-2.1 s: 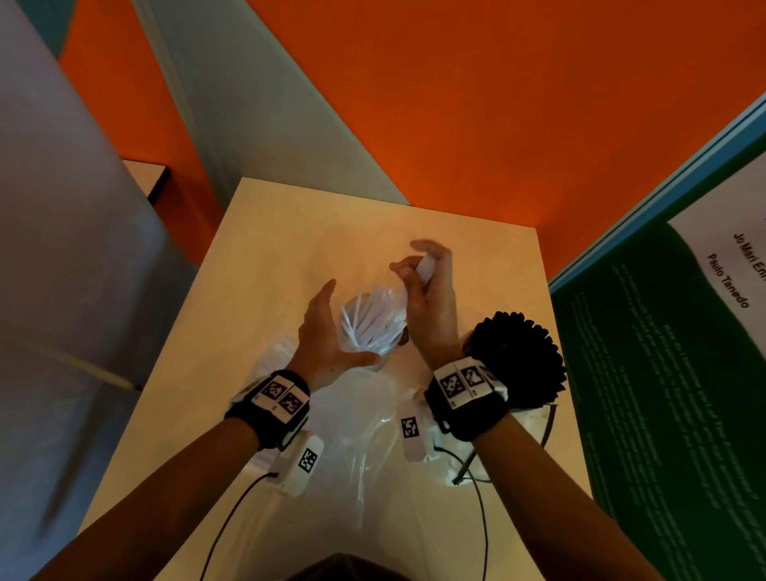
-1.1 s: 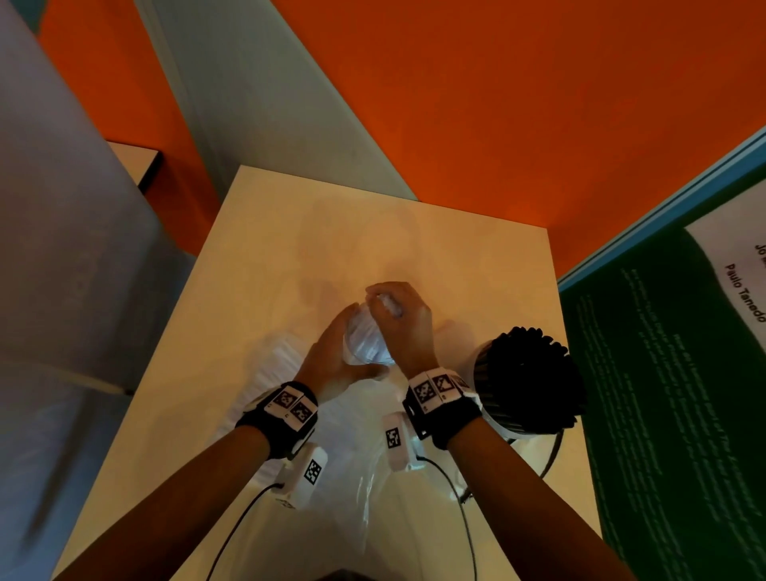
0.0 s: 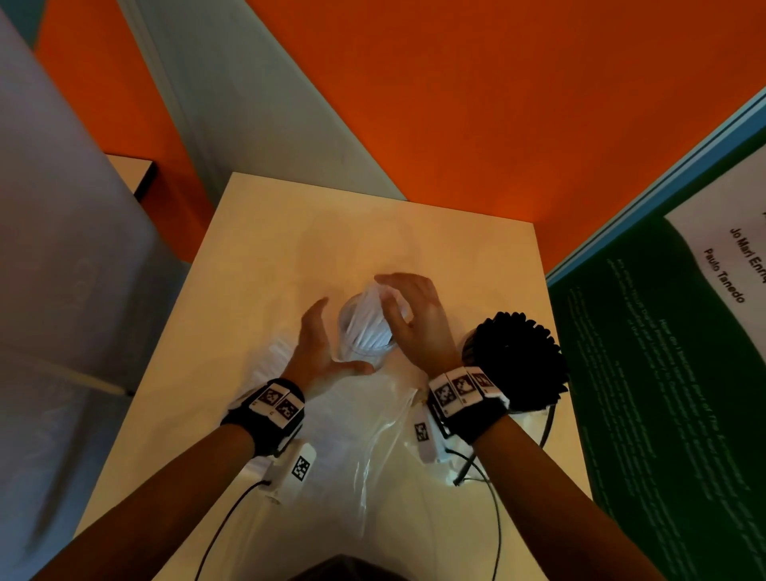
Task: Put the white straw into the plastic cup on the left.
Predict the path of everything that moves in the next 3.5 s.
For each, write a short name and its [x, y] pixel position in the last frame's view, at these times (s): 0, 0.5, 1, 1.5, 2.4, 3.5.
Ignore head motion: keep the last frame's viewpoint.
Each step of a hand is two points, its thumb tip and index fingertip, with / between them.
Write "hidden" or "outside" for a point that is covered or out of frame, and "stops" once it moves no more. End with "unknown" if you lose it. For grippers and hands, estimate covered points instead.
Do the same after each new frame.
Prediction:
bunch of white straws: hidden hidden hidden hidden [473, 410] [415, 278]
clear plastic bag of straws: [333, 413] [310, 413] [305, 407] [304, 408] [339, 431] [338, 447]
left hand: [372, 368]/[323, 300] [383, 449]/[363, 431] [379, 430]/[370, 426] [377, 431]/[370, 425] [444, 416]/[453, 413] [379, 347]/[340, 294]
right hand: [389, 294]/[379, 281] [386, 459]/[374, 462] [360, 467]/[352, 472] [357, 438]/[356, 428] [449, 355]/[462, 371] [417, 249]/[424, 235]

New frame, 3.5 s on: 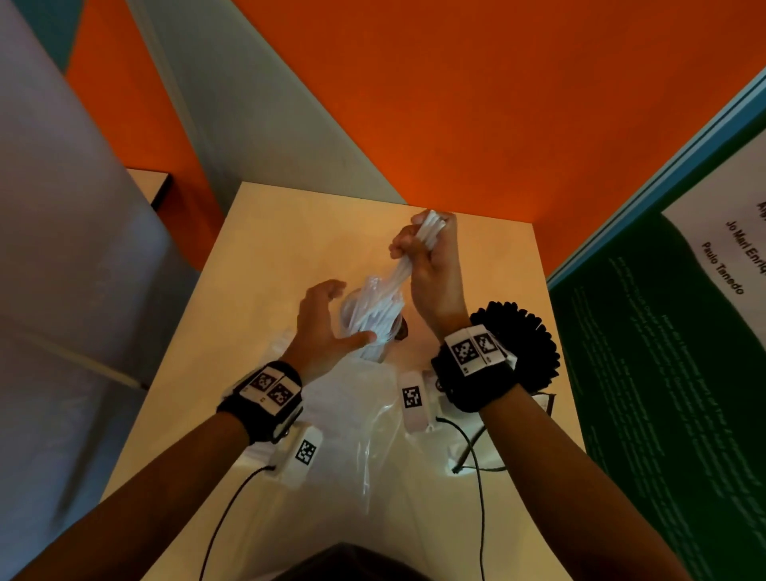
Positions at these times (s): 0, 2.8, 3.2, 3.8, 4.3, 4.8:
bunch of white straws: hidden [402, 416] [434, 404] [409, 344] [403, 263] hidden
clear plastic bag of straws: [335, 405] [335, 405] [335, 405] [335, 405] [335, 405] [311, 388]
left hand: [375, 335]/[339, 288] [402, 444]/[408, 372] [443, 400]/[445, 397] [419, 353]/[436, 353] [374, 370]/[342, 338] [371, 424]/[360, 409]
right hand: [407, 240]/[412, 226] [430, 429]/[433, 444] [415, 387]/[431, 374] [388, 317]/[398, 287] [409, 237]/[413, 212] [396, 269]/[388, 258]

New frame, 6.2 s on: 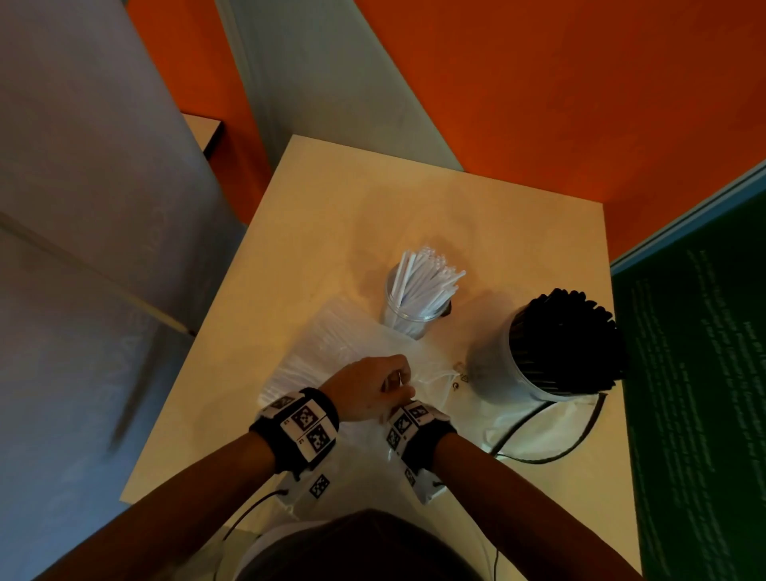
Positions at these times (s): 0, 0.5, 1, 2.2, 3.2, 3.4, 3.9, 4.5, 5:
bunch of white straws: hidden hidden [477, 396] [476, 226] hidden hidden hidden hidden hidden
clear plastic bag of straws: [345, 357] [353, 361] [372, 372] [372, 372] [372, 372] [372, 372] [372, 372] [375, 390] [349, 407]
left hand: [415, 389]/[406, 382] [414, 386]/[407, 368] [482, 394]/[479, 382] [432, 309]/[402, 253] [426, 293]/[414, 236] [425, 297]/[403, 234] [418, 283]/[395, 229] [401, 354]/[377, 328] [396, 396]/[399, 379]

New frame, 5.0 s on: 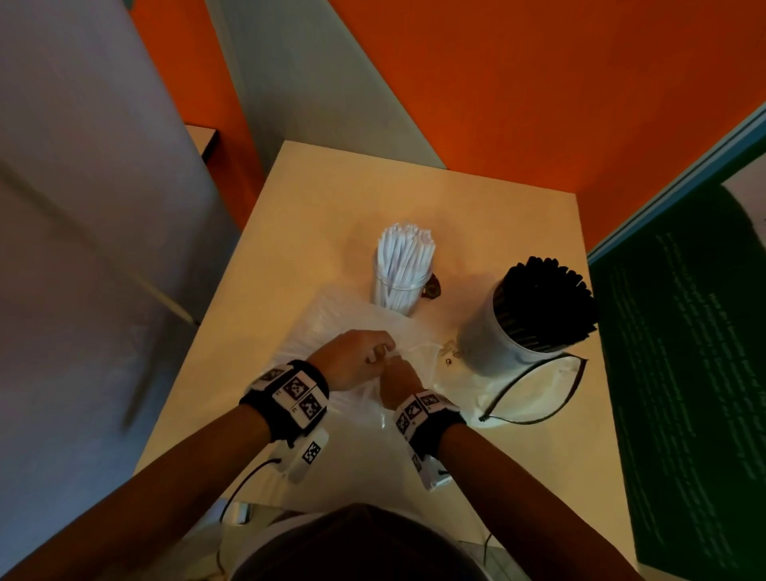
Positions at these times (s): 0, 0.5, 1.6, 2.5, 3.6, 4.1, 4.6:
bunch of white straws: hidden hidden [455, 362] [455, 234] hidden hidden hidden
clear plastic bag of straws: [347, 365] [334, 373] [367, 354] stops
left hand: [390, 362]/[393, 348] [380, 372]/[385, 356] [467, 372]/[465, 348] [422, 291]/[416, 258] [396, 329]/[396, 272] stops
right hand: [379, 371]/[380, 364] [365, 379]/[365, 373] [460, 358]/[470, 362] [474, 207]/[480, 189] [376, 381]/[372, 375] unknown

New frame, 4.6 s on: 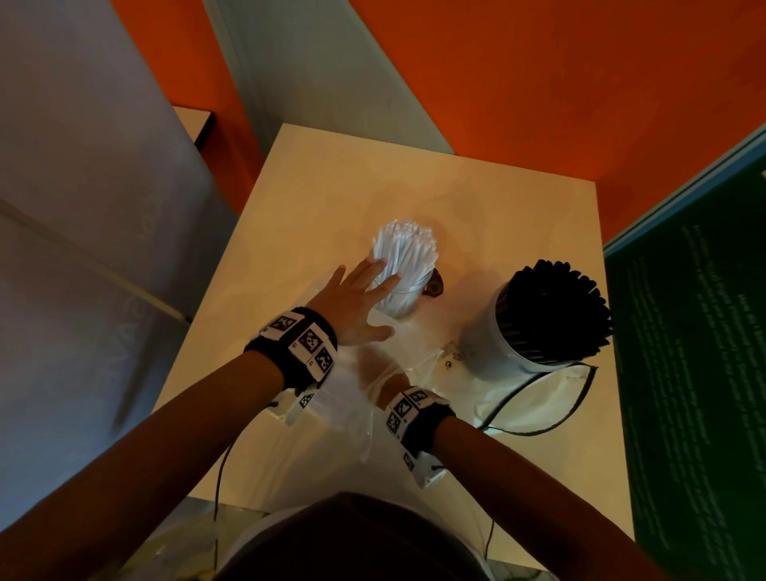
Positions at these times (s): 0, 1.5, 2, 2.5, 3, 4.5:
bunch of white straws: hidden [439, 294] [462, 225] hidden hidden hidden
left hand: [392, 330]/[397, 272] [433, 307]/[434, 323] [378, 299]/[385, 271] [378, 308]/[385, 283] [378, 304]/[384, 281] [381, 300]/[384, 275]
right hand: [355, 361]/[360, 351] [456, 254]/[461, 236] [484, 193]/[490, 176] [468, 238]/[453, 229] [369, 384]/[372, 369] [391, 379]/[383, 376]

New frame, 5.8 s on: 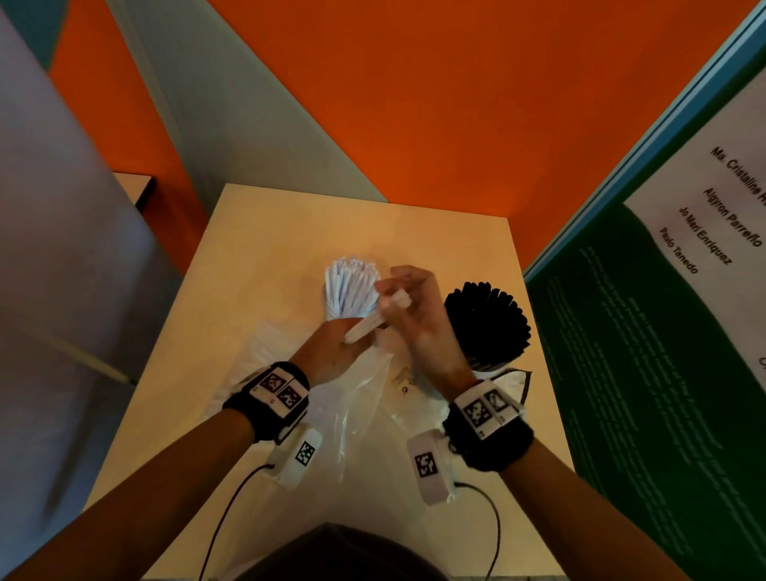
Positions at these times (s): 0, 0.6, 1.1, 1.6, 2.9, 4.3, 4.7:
bunch of white straws: [377, 317] [386, 260] hidden hidden hidden hidden hidden
clear plastic bag of straws: [323, 398] [323, 398] [323, 398] [323, 398] [302, 389] [291, 399] [294, 398]
left hand: [375, 331]/[378, 339] [356, 319]/[319, 255] [357, 319]/[334, 252] [359, 310]/[343, 253] [352, 405]/[342, 399] [334, 411]/[333, 403] [364, 427]/[365, 379]
right hand: [386, 296]/[391, 278] [393, 239]/[390, 220] [330, 298]/[375, 265] [336, 298]/[356, 266] [349, 423]/[341, 414] [327, 421]/[330, 416] [391, 422]/[396, 429]

